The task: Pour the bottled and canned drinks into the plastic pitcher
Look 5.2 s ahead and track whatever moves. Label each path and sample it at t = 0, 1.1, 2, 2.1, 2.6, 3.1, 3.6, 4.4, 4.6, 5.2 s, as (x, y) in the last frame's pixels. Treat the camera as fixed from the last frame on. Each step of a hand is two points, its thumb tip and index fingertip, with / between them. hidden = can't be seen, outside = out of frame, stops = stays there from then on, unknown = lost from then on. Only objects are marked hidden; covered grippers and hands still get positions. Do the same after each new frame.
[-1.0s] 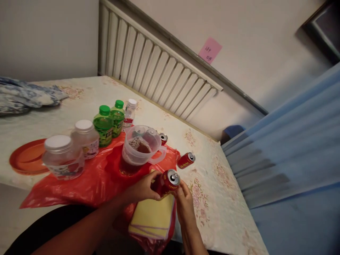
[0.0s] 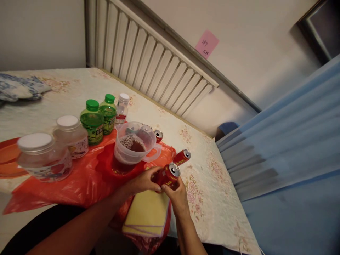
left hand: (160, 190)/(166, 171) (159, 187)/(167, 173) (160, 188)/(168, 174) (160, 188)/(168, 174) (159, 189)/(168, 175) (159, 190)/(168, 176) (161, 188)/(170, 177) (161, 187)/(169, 172) stops
right hand: (163, 185)/(167, 175) (170, 183)/(174, 174) (169, 185)/(173, 177) (169, 185)/(173, 177) (169, 186)/(173, 178) (169, 187)/(173, 178) (169, 187)/(174, 177) stops

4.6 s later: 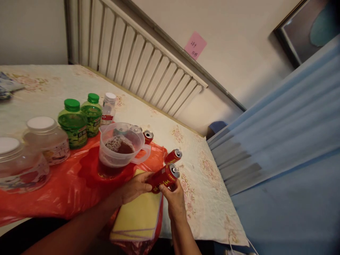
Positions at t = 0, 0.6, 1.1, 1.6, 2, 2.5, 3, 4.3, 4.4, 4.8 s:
red drink can: (163, 178) (163, 177) (177, 177) (185, 169) (183, 165) stops
right hand: (160, 185)/(165, 176) (159, 186)/(164, 176) (174, 181)/(178, 177) (182, 172)/(186, 170) (179, 169)/(183, 164) stops

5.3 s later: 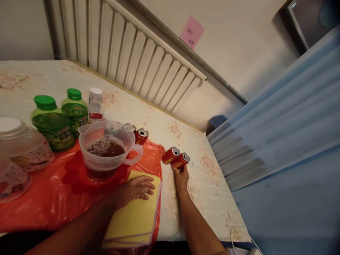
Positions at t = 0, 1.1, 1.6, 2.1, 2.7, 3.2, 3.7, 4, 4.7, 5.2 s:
left hand: (148, 188)/(153, 181) (147, 199)/(152, 191) (145, 199)/(146, 185) (144, 200)/(147, 187) stops
right hand: (175, 167)/(180, 163) (175, 167)/(182, 162) (178, 169)/(183, 163) (180, 169)/(183, 163) (180, 170)/(182, 164) (182, 175)/(183, 168) stops

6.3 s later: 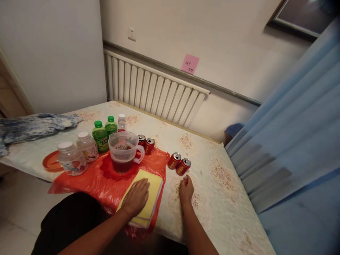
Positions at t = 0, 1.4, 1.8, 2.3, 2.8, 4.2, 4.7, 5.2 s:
left hand: (146, 191)/(150, 184) (146, 191)/(150, 184) (146, 191)/(150, 184) (146, 191)/(150, 184) (147, 191)/(150, 184) (148, 190)/(151, 183) (156, 187)/(159, 182) (166, 189)/(170, 181)
right hand: (184, 181)/(186, 175) (184, 181)/(186, 175) (184, 180)/(186, 175) (183, 181)/(186, 175) (168, 183)/(169, 175) (171, 209)/(174, 194) (169, 197)/(173, 184) (168, 188)/(172, 178)

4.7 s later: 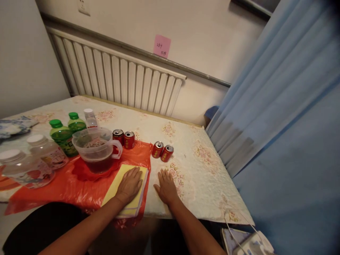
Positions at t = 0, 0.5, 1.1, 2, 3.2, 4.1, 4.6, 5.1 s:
left hand: (140, 179)/(143, 173) (151, 178)/(154, 170) stops
right hand: (155, 185)/(158, 173) (153, 178)/(156, 167) (164, 175)/(167, 166) (172, 158)/(173, 153) (180, 162)/(183, 157) (180, 161)/(183, 155) (172, 169)/(176, 163) (155, 188)/(159, 175)

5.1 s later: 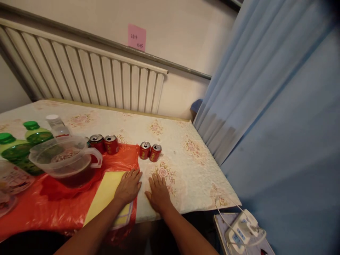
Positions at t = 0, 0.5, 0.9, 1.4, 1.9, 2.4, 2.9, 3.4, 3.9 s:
red drink can: (112, 145) (112, 145) (112, 145) (112, 145) (112, 145) (112, 145) (112, 145) (121, 152) (110, 185)
left hand: (139, 182)/(143, 173) (139, 182)/(142, 173) (139, 181)/(141, 172) (119, 188)/(120, 179) (116, 192)/(117, 182) (113, 187)/(116, 186) (108, 189)/(115, 186) (105, 187)/(110, 176) (108, 193)/(104, 175)
right hand: (145, 192)/(149, 178) (164, 189)/(166, 178) (170, 188)/(174, 178) (150, 203)/(152, 188) (151, 204)/(152, 190) (134, 180)/(135, 169) (104, 149)/(113, 137) (114, 154)/(119, 141) (100, 192)/(105, 168)

